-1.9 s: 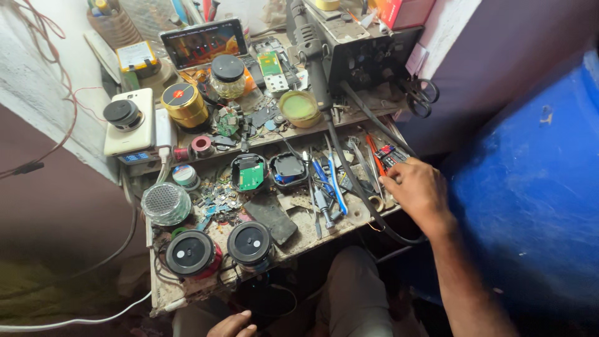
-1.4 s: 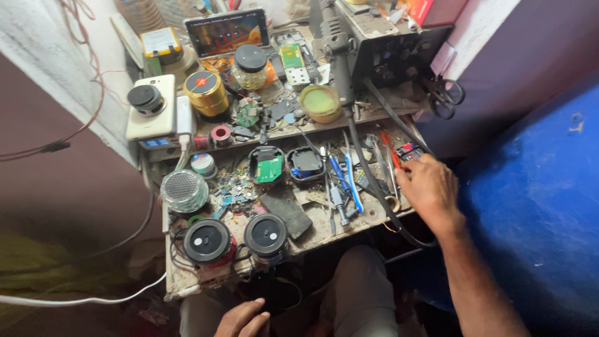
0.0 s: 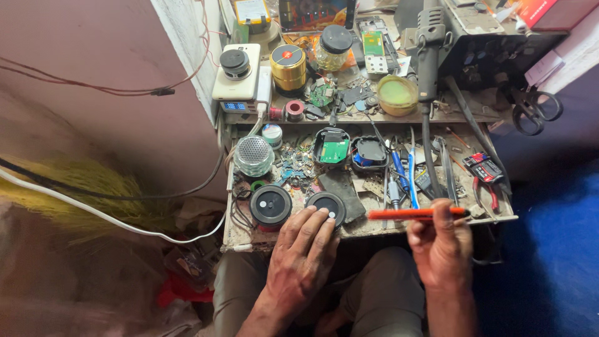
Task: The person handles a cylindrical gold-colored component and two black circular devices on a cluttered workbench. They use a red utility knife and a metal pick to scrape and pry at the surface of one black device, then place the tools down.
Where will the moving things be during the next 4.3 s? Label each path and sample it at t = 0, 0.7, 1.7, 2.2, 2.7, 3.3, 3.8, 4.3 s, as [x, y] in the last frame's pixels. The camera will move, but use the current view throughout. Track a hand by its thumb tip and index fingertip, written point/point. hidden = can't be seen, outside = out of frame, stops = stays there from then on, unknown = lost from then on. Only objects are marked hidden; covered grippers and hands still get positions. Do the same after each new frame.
red utility knife: [417, 214] [404, 217] [405, 217] [422, 276] [413, 333] outside [436, 296] [424, 308]
left hand: [334, 238]/[332, 218] [332, 235]/[330, 216] [332, 233]/[330, 214] [343, 256]/[341, 258] [341, 311]/[333, 302] outside/[312, 331] outside outside
right hand: [445, 209]/[432, 210] [386, 209]/[374, 195] [356, 204]/[352, 195] [363, 261]/[374, 253] [353, 314]/[362, 307] outside/[356, 336] [400, 295]/[399, 289] [386, 306]/[383, 296]

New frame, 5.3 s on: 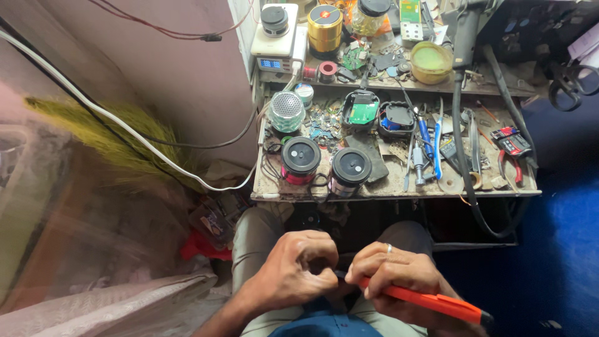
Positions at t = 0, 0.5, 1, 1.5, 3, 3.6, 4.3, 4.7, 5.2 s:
red utility knife: [423, 299] [429, 293] [439, 252] [420, 244] [392, 264] [417, 251] [426, 253] [445, 232] [463, 232]
teal faceted mini speaker with black base: [285, 111] [285, 111] [285, 111] [285, 111] [285, 111] [273, 98] [271, 95] [335, 118] [416, 234]
left hand: [328, 275]/[324, 265] [338, 291]/[327, 279] [328, 286]/[315, 276] [347, 252]/[343, 244] [293, 125]/[272, 84] [284, 97]/[257, 63] [243, 68]/[278, 69] [342, 119]/[334, 92] [436, 250]/[417, 205]
right hand: [368, 306]/[376, 295] [376, 298]/[383, 295] [404, 271]/[409, 260] [393, 241]/[396, 236] [405, 275]/[388, 253] [433, 264]/[414, 246] [440, 266]/[422, 246] [449, 257]/[430, 229] [443, 260]/[438, 215]

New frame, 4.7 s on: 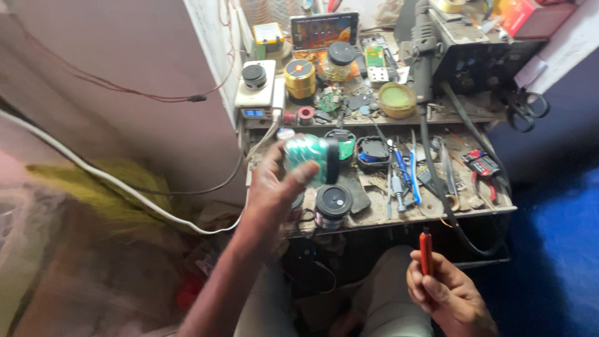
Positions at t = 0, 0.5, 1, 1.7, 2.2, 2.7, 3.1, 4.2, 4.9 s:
red utility knife: [426, 257] [442, 256] [440, 259] [435, 252] [427, 250] [439, 273] [434, 279] [433, 288] [428, 280]
teal faceted mini speaker with black base: [311, 161] [403, 260] [399, 266] [401, 274] [398, 272] [395, 278] [390, 275] [389, 277] [390, 272]
left hand: [313, 165]/[306, 139] [416, 277]/[396, 233] [403, 276]/[398, 247] [412, 288]/[404, 259] [420, 290]/[391, 241] [397, 302]/[394, 254] [389, 302]/[393, 251] [397, 302]/[395, 251] [383, 275]/[401, 268]
right hand: [432, 282]/[412, 255] [425, 285]/[419, 240] [420, 289]/[416, 248] [436, 273]/[409, 256] [435, 260]/[410, 263] [411, 289]/[415, 261] [397, 297]/[404, 255] [400, 306]/[408, 266] [406, 303]/[409, 249]

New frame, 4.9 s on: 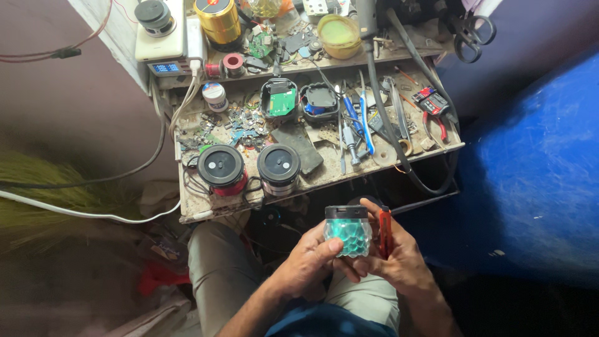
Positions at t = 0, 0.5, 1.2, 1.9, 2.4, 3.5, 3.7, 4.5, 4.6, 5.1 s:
red utility knife: [385, 233] [386, 232] [383, 230] [381, 233] [378, 236] [393, 248] [395, 250] [397, 230] [397, 228] [395, 217]
teal faceted mini speaker with black base: [347, 231] [348, 235] [344, 227] [346, 237] [347, 244] [343, 246] [341, 244] [349, 240] stops
left hand: [338, 240]/[357, 225] [338, 243]/[357, 224] [329, 229]/[349, 216] [333, 230]/[354, 225] [337, 230]/[356, 237] [326, 224]/[344, 245] [323, 222]/[348, 239] [334, 250]/[351, 207] stops
right hand: [365, 261]/[365, 204] [356, 260]/[362, 207] [350, 261]/[359, 205] [345, 275]/[362, 213] [348, 276]/[371, 221] [359, 268]/[376, 231] [363, 264]/[376, 234] [371, 242]/[368, 226] stops

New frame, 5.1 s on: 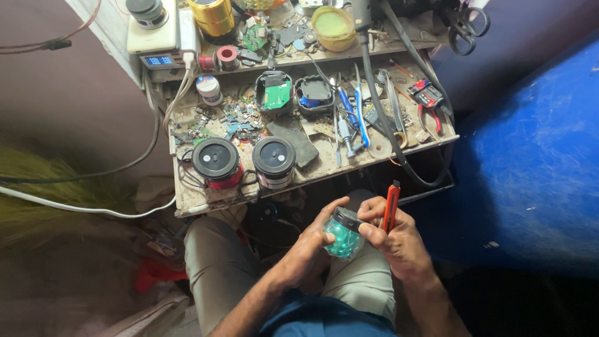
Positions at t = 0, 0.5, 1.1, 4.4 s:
red utility knife: [390, 208] [406, 205] [387, 223] hidden
teal faceted mini speaker with black base: [344, 234] [344, 225] [353, 223] outside
left hand: [330, 240]/[348, 201] [321, 223]/[346, 197] [351, 255]/[344, 197] outside
right hand: [362, 231]/[364, 221] [380, 219]/[368, 204] [357, 250]/[360, 201] unknown

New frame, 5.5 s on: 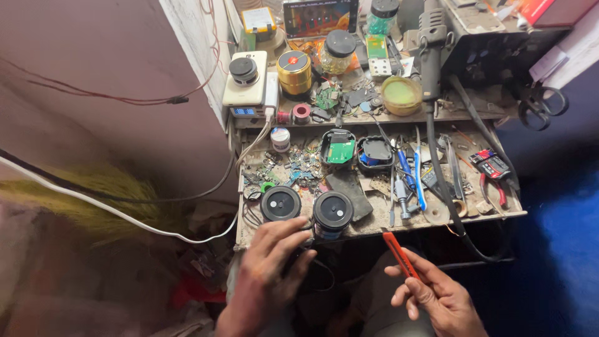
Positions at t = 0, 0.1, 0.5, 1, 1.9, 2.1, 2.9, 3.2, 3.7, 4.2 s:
red utility knife: [401, 256] [396, 249] [388, 221] [380, 217] [380, 213] [377, 212] [381, 212] [379, 213] [379, 214] [384, 211]
left hand: [312, 253]/[306, 233] [328, 252]/[321, 224] [352, 226]/[339, 189] [351, 226]/[335, 183] [350, 226]/[317, 180] [350, 225]/[318, 179] [351, 225]/[323, 177] [349, 226]/[321, 176] [348, 227]/[340, 188] [350, 230]/[339, 192]
right hand: [412, 281]/[403, 250] [410, 273]/[400, 245] [405, 237]/[391, 210] [397, 236]/[378, 205] [400, 230]/[381, 202] [396, 227]/[378, 200] [398, 224]/[377, 205] [396, 224]/[378, 208] [400, 224]/[379, 209] [403, 228]/[387, 202]

